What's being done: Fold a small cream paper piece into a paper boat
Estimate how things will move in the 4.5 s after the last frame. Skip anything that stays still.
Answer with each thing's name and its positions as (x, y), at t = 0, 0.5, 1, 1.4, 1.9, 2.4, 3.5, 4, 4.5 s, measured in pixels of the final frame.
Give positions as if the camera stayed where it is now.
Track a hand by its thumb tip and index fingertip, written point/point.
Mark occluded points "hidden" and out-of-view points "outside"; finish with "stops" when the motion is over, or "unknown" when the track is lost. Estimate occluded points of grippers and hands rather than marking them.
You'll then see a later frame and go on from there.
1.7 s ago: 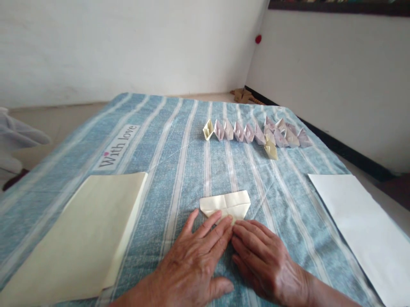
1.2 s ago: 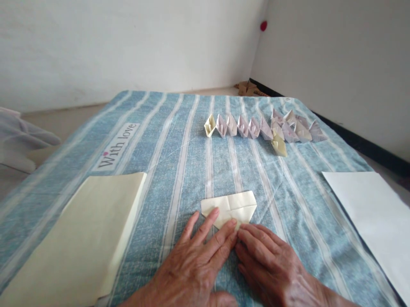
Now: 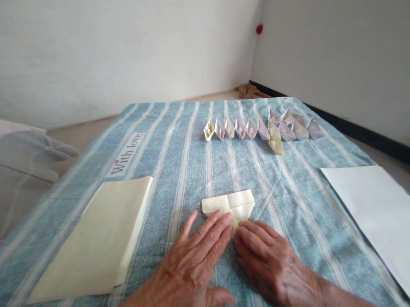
left hand: (232, 298)/(237, 231) (230, 305)/(237, 235) (214, 279)/(227, 226) (194, 239)/(199, 203) (228, 287)/(238, 224) (233, 291)/(239, 225) (236, 294)/(238, 225) (238, 285)/(238, 223) (226, 234)/(236, 214)
right hand: (246, 258)/(237, 257) (246, 262)/(236, 259) (244, 259)/(236, 259) (244, 259)/(237, 262) (241, 263)/(233, 257) (242, 257)/(234, 253) (242, 262)/(236, 260) (237, 256)/(237, 260) (238, 253)/(235, 262)

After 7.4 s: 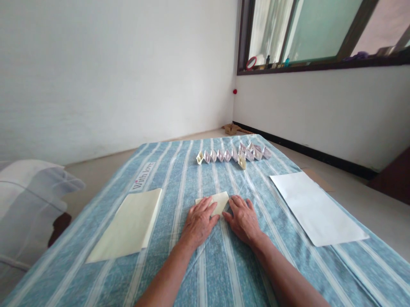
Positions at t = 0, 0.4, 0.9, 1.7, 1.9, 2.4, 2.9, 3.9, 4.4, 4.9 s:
small folded cream paper: (217, 203) (216, 204) (215, 204) (215, 210) (215, 211) (218, 212) (219, 212) (217, 204) (214, 208) (218, 215)
left hand: (215, 216)/(218, 204) (212, 213)/(213, 200) (204, 207)/(202, 197) (200, 207)/(203, 200) (200, 208)/(203, 201) (208, 209)/(209, 203) (212, 212)/(206, 197) (212, 211)/(210, 203) (201, 215)/(210, 203) (206, 229)/(220, 215)
right hand: (225, 212)/(226, 203) (226, 212)/(226, 211) (224, 215)/(223, 214) (226, 213)/(224, 215) (225, 214)/(224, 215) (225, 214)/(225, 216) (226, 213)/(225, 214) (221, 217)/(217, 218) (227, 216)/(220, 218) (232, 220)/(225, 222)

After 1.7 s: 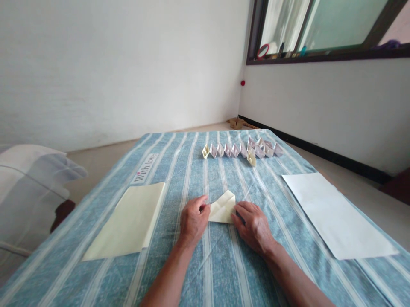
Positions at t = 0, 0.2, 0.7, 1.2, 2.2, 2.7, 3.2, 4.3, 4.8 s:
small folded cream paper: (222, 209) (221, 210) (225, 212) (226, 212) (224, 203) (222, 207) (225, 215) stops
left hand: (206, 204)/(209, 197) (205, 205)/(208, 199) (215, 208)/(215, 200) (219, 211)/(212, 194) (218, 210)/(216, 201) (206, 214)/(217, 202) (211, 229)/(227, 215) (220, 231)/(230, 218) (221, 233)/(229, 217)
right hand: (234, 213)/(232, 215) (233, 214)/(232, 215) (233, 214)/(232, 216) (234, 213)/(233, 214) (230, 218)/(225, 218) (236, 217)/(228, 219) (241, 222)/(233, 223) (231, 231)/(229, 223) (232, 230)/(230, 224)

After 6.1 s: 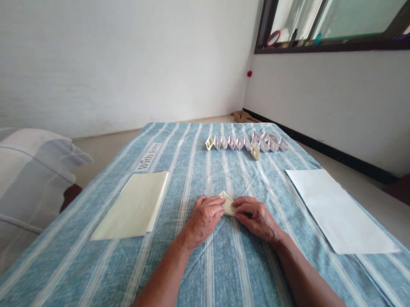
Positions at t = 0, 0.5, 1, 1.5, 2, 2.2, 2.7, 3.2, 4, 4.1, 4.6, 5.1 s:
left hand: (221, 212)/(228, 212) (223, 213)/(228, 215) (219, 214)/(226, 215) (220, 208)/(227, 209) (219, 203)/(227, 199) (218, 202)/(227, 201) (219, 202)/(226, 202) (218, 203)/(225, 202) (212, 201)/(219, 194) (210, 200)/(217, 194) (215, 231)/(226, 215) (214, 232)/(227, 211)
right hand: (236, 214)/(234, 219) (236, 215)/(236, 219) (238, 215)/(237, 220) (234, 211)/(232, 214) (238, 205)/(230, 199) (238, 204)/(230, 199) (239, 205)/(230, 203) (221, 224)/(217, 224) (221, 224)/(219, 225) (221, 224)/(219, 226) (221, 224)/(216, 222) (221, 225)/(215, 221)

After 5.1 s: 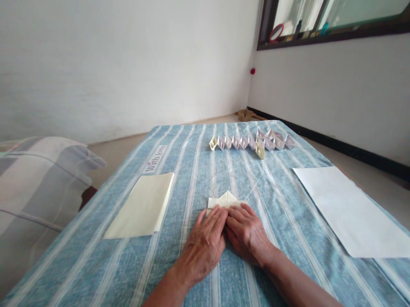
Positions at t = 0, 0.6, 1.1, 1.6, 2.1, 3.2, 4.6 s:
left hand: (219, 231)/(232, 211) (220, 231)/(227, 211) (221, 230)/(227, 211) (222, 230)/(227, 210) (223, 231)/(224, 210) (217, 228)/(215, 211) (216, 225)/(210, 212)
right hand: (225, 225)/(220, 221) (227, 223)/(222, 224) (227, 222)/(222, 223) (228, 222)/(221, 220) (234, 222)/(229, 223) (237, 222)/(231, 214) (238, 218)/(236, 220)

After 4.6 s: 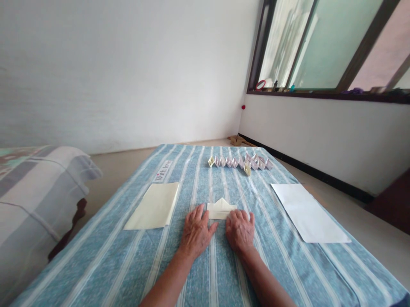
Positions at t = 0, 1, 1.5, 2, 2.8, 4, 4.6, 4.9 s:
small folded cream paper: (222, 209) (223, 208) (223, 207) (222, 208) (229, 208) (229, 201) (215, 205) (216, 208)
left hand: (214, 222)/(210, 213) (218, 228)/(221, 212) (222, 221)/(223, 211) (211, 217)/(211, 211) (221, 210)/(227, 212) (223, 202)/(227, 204) (220, 209)/(219, 206) (223, 213)/(222, 209)
right hand: (231, 217)/(229, 219) (224, 216)/(224, 215) (230, 214)/(229, 215) (231, 215)/(231, 215) (232, 214)/(232, 213) (235, 211)/(240, 201) (225, 218)/(226, 207) (231, 218)/(225, 217)

